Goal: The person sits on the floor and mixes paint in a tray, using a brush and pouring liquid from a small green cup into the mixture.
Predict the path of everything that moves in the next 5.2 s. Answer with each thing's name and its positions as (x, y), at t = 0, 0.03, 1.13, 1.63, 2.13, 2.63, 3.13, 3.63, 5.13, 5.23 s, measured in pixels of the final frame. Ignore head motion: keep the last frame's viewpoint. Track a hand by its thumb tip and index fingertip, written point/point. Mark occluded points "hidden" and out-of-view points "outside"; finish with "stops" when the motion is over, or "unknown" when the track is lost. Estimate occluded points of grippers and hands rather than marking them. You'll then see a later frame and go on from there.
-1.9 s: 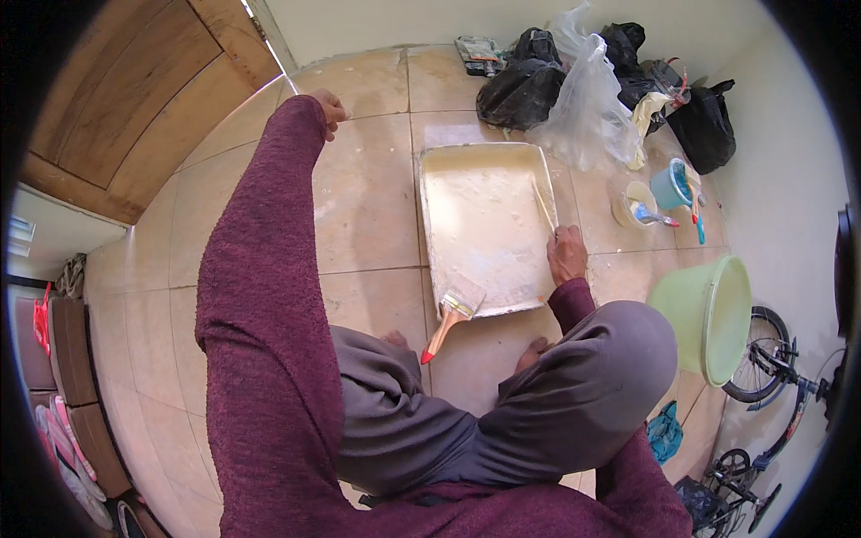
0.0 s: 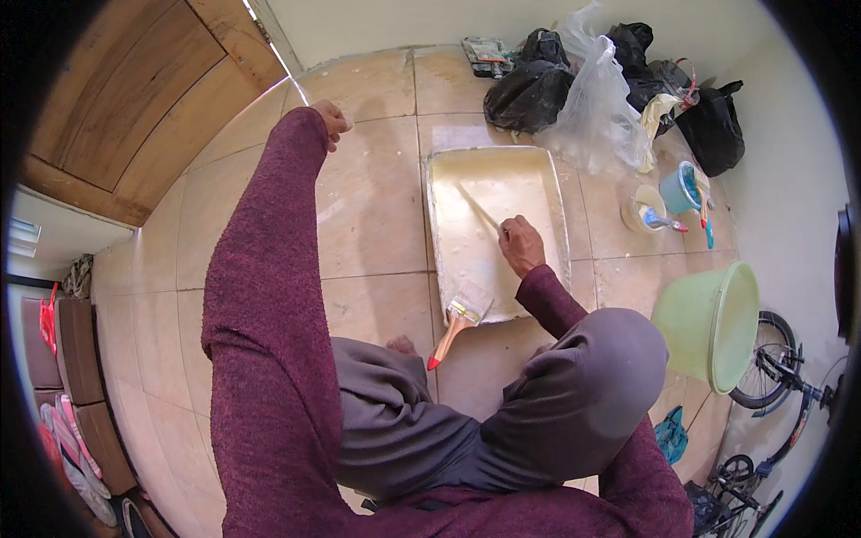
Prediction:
flat paint-coated stirring stick: (484, 213) (488, 210) (526, 215) (529, 218) (545, 207) (497, 217) (498, 225) (494, 246) (504, 233) (518, 232)
right hand: (505, 231)/(508, 232) (506, 231)/(509, 232) (534, 235)/(537, 235) (538, 238)/(540, 237) (548, 231)/(552, 230) (515, 236)/(518, 235) (516, 238)/(521, 236) (524, 264)/(527, 263) (533, 262)/(532, 261) (545, 258)/(546, 258)

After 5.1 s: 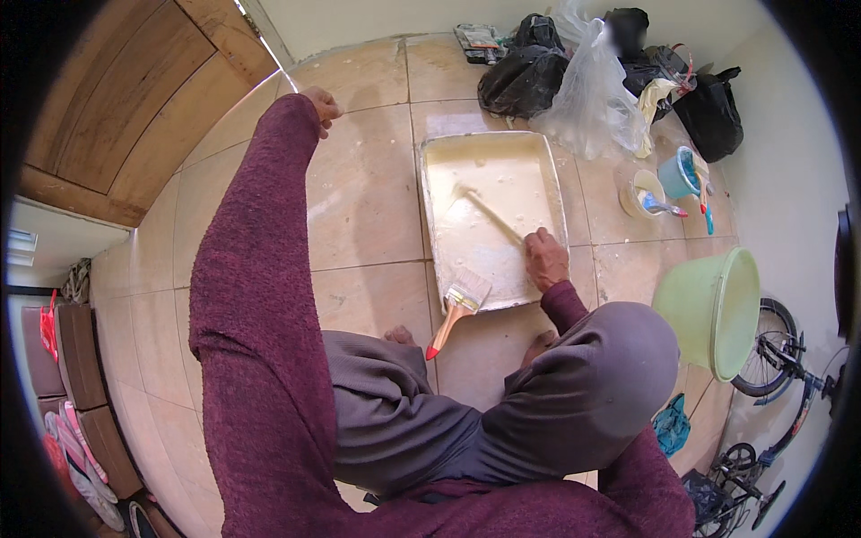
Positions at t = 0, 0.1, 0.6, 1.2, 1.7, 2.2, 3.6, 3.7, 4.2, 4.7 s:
flat paint-coated stirring stick: (499, 221) (513, 219) (513, 208) (486, 205) (483, 196) (493, 194) (508, 195) (492, 206) (497, 202) (502, 196)
right hand: (529, 248)/(529, 248) (542, 244)/(543, 244) (526, 225)/(529, 226) (506, 219)/(509, 219) (501, 217)/(505, 217) (505, 216)/(509, 216) (517, 217)/(519, 219) stops

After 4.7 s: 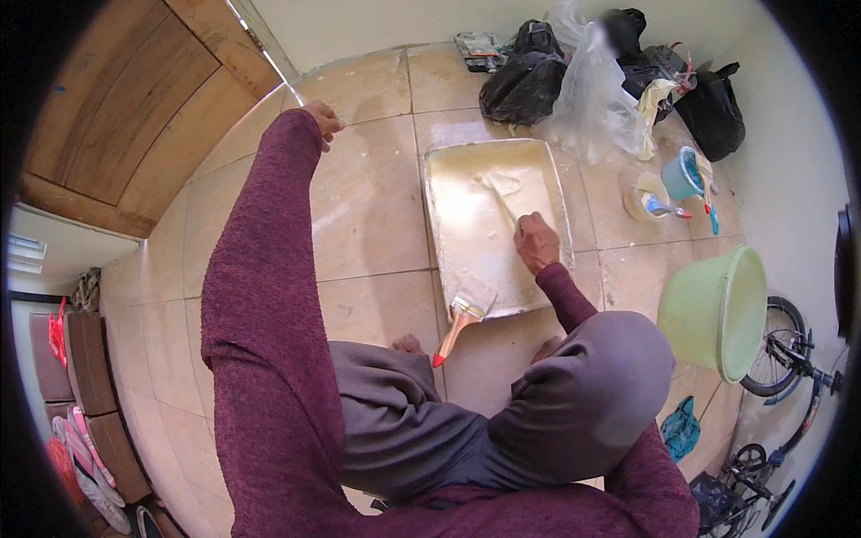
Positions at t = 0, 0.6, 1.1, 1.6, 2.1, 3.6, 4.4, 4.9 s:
flat paint-coated stirring stick: (504, 203) (487, 198) (534, 194) (498, 206) (501, 215) (499, 205) (497, 197) (479, 205)
right hand: (517, 230)/(520, 230) (508, 219)/(512, 217) (545, 223)/(549, 224) (523, 229)/(527, 229) (523, 229)/(526, 230) (516, 226)/(519, 227) (514, 220)/(518, 220) (498, 226)/(502, 226)

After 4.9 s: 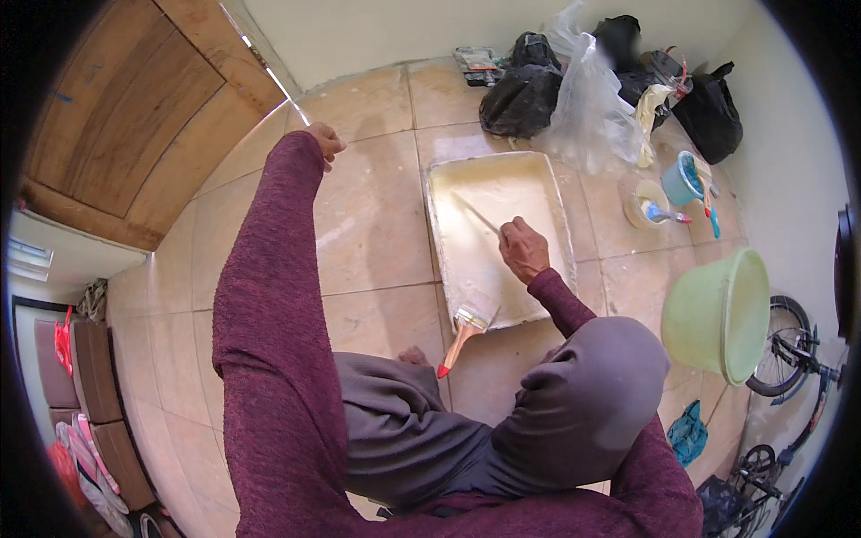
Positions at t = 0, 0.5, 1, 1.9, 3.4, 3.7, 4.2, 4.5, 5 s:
flat paint-coated stirring stick: (482, 218) (511, 209) (490, 223) (486, 223) (510, 252) (507, 236) (493, 258) (511, 253) (519, 236)
right hand: (501, 238)/(504, 237) (525, 228)/(528, 229) (510, 235)/(512, 237) (503, 236)/(506, 237) (541, 272)/(541, 270) (538, 260)/(539, 260) (532, 277)/(531, 277) (541, 280)/(540, 280) (550, 265)/(552, 265)

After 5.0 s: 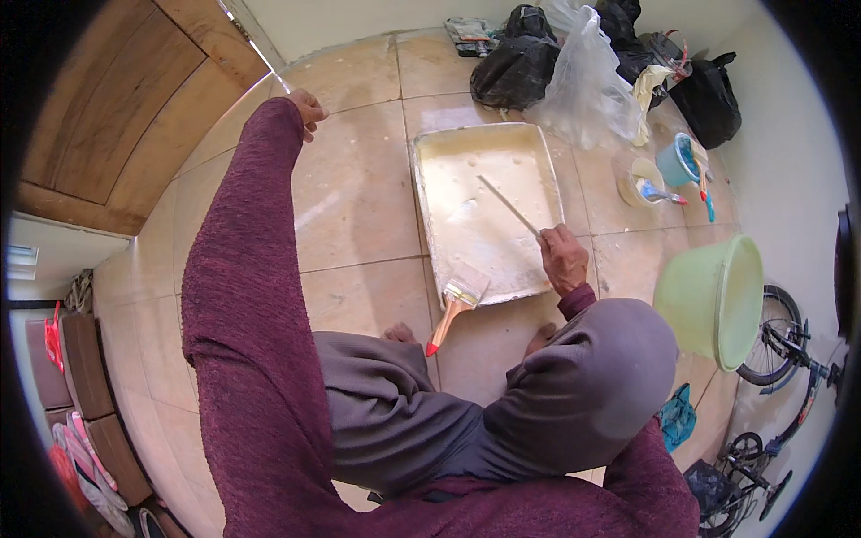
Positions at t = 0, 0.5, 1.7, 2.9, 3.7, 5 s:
flat paint-coated stirring stick: (513, 210) (504, 235) (516, 265) (486, 267) (488, 277) (474, 276)
wooden paintbrush with red handle tip: (456, 303) (456, 303) (456, 303) (444, 310) (519, 209) (533, 243)
left hand: (330, 112)/(318, 118) (331, 109)/(319, 115) (433, 309)/(422, 317) (503, 345)/(508, 344) (482, 316)/(482, 329) (434, 304)/(438, 287)
right hand: (544, 241)/(546, 241) (543, 261)/(543, 257) (550, 286)/(552, 280) (453, 312)/(447, 304) (523, 205)/(521, 205) (537, 233)/(539, 235)

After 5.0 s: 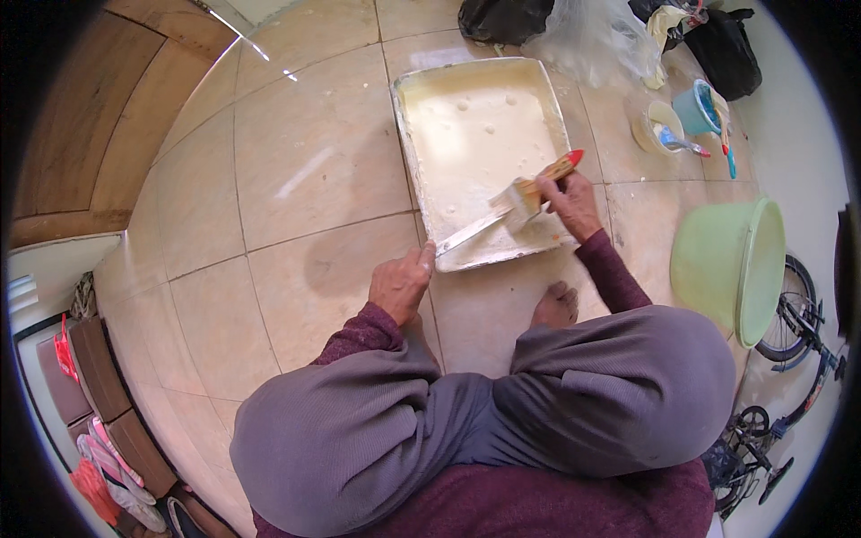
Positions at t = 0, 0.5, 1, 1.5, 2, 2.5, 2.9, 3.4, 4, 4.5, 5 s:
flat paint-coated stirring stick: (468, 233) (446, 231) (525, 127) (662, 148) (714, 129) (718, 107) (715, 97) (722, 99) (699, 107) (664, 129) (690, 122)
wooden paintbrush with red handle tip: (535, 191) (564, 189) (539, 207) (543, 238) (530, 236) (531, 236) (529, 237) (534, 237) (524, 239) (532, 239) (547, 228)
left hand: (425, 267)/(429, 246) (405, 263)/(401, 258) (457, 176)/(451, 188) (645, 173)/(637, 180) (697, 149)/(688, 158) (708, 111)/(701, 117) (707, 96)/(700, 104) (702, 91)/(690, 93) (690, 88)/(687, 85) (687, 109)/(697, 114) (532, 84)/(528, 87)
right hand: (539, 180)/(541, 182) (564, 187)/(566, 181) (547, 211)/(547, 203) (551, 240)/(547, 232) (537, 244)/(533, 233) (537, 247)/(531, 237) (535, 250)/(527, 241) (538, 248)/(533, 238) (531, 251)/(527, 241) (538, 250)/(533, 240) (555, 239)/(553, 229)

